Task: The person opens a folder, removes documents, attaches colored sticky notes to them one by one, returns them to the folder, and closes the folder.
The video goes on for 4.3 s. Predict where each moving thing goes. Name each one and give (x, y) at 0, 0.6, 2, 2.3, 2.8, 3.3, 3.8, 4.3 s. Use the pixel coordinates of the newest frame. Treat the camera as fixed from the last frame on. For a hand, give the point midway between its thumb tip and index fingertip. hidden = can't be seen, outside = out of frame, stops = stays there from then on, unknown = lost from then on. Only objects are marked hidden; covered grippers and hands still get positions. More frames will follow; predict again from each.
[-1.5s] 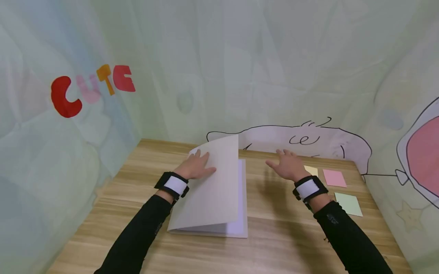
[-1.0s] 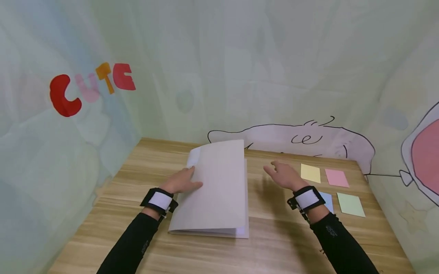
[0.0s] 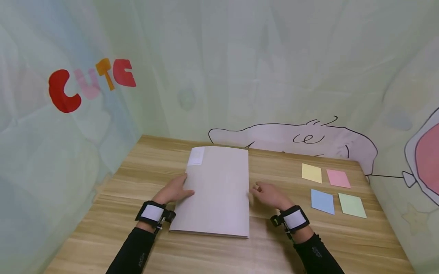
translucent white folder with metal clip: (215, 190) (222, 188) (247, 186) (252, 186) (257, 185) (260, 184) stops
left hand: (183, 182) (189, 183) (216, 182) (221, 184) (226, 183) (229, 181) (232, 180) (236, 204)
right hand: (243, 185) (240, 194) (263, 195) (268, 195) (271, 195) stops

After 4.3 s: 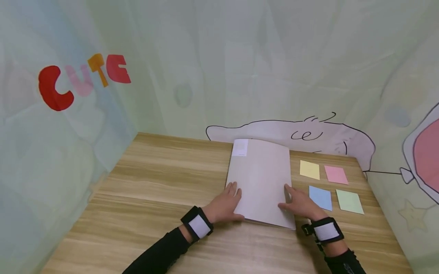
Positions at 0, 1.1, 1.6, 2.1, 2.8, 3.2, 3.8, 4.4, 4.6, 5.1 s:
translucent white folder with metal clip: (259, 181) (261, 181) (262, 178) (260, 176) (249, 174) (244, 173) (228, 180) (224, 179) stops
left hand: (234, 202) (228, 202) (224, 200) (221, 199) (215, 195) (216, 193) (207, 189) (191, 178) (180, 177) (151, 175)
right hand: (273, 194) (282, 188) (276, 194) (266, 198) (270, 205) stops

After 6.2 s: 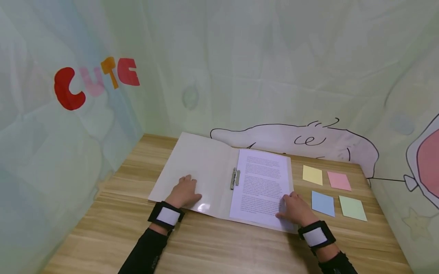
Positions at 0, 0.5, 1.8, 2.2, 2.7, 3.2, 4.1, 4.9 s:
left hand: (189, 190) (212, 185) (223, 185) (223, 184) (224, 183) (223, 180) (230, 167) (231, 157)

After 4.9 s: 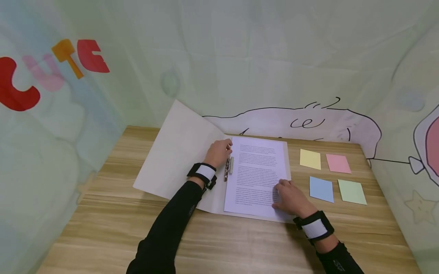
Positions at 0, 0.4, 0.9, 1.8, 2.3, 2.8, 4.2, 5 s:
translucent white folder with metal clip: (220, 167) (220, 168) (220, 168) (218, 168) (218, 168) (218, 168) (215, 168) (202, 168)
left hand: (223, 149) (223, 149) (221, 152) (230, 188) (216, 219) (191, 223) (185, 187) (168, 192)
right hand: (265, 196) (265, 196) (265, 196) (265, 197) (265, 196) (265, 196) (254, 194) (255, 195)

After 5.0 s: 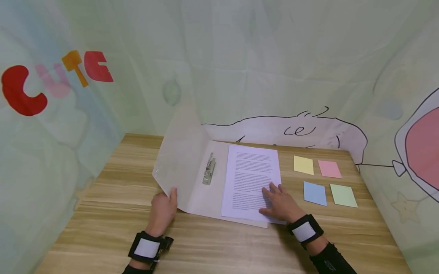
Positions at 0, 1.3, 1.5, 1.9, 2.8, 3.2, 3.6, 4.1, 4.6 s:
translucent white folder with metal clip: (202, 171) (162, 167) (158, 167) (149, 166) (134, 164) (130, 164) stops
left hand: (168, 196) (122, 189) (119, 187) (108, 188) (87, 186) (82, 186) (82, 186) (81, 190) (90, 197)

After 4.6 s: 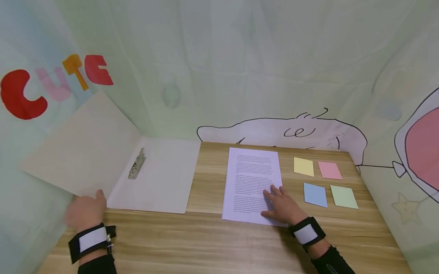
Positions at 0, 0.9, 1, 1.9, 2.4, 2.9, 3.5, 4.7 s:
left hand: (90, 200) (218, 200) (223, 199) (227, 204) (230, 193) (236, 193) (239, 195) (244, 176)
right hand: (254, 201) (254, 201) (254, 201) (283, 187) (298, 194) (300, 193) (305, 190) (242, 181)

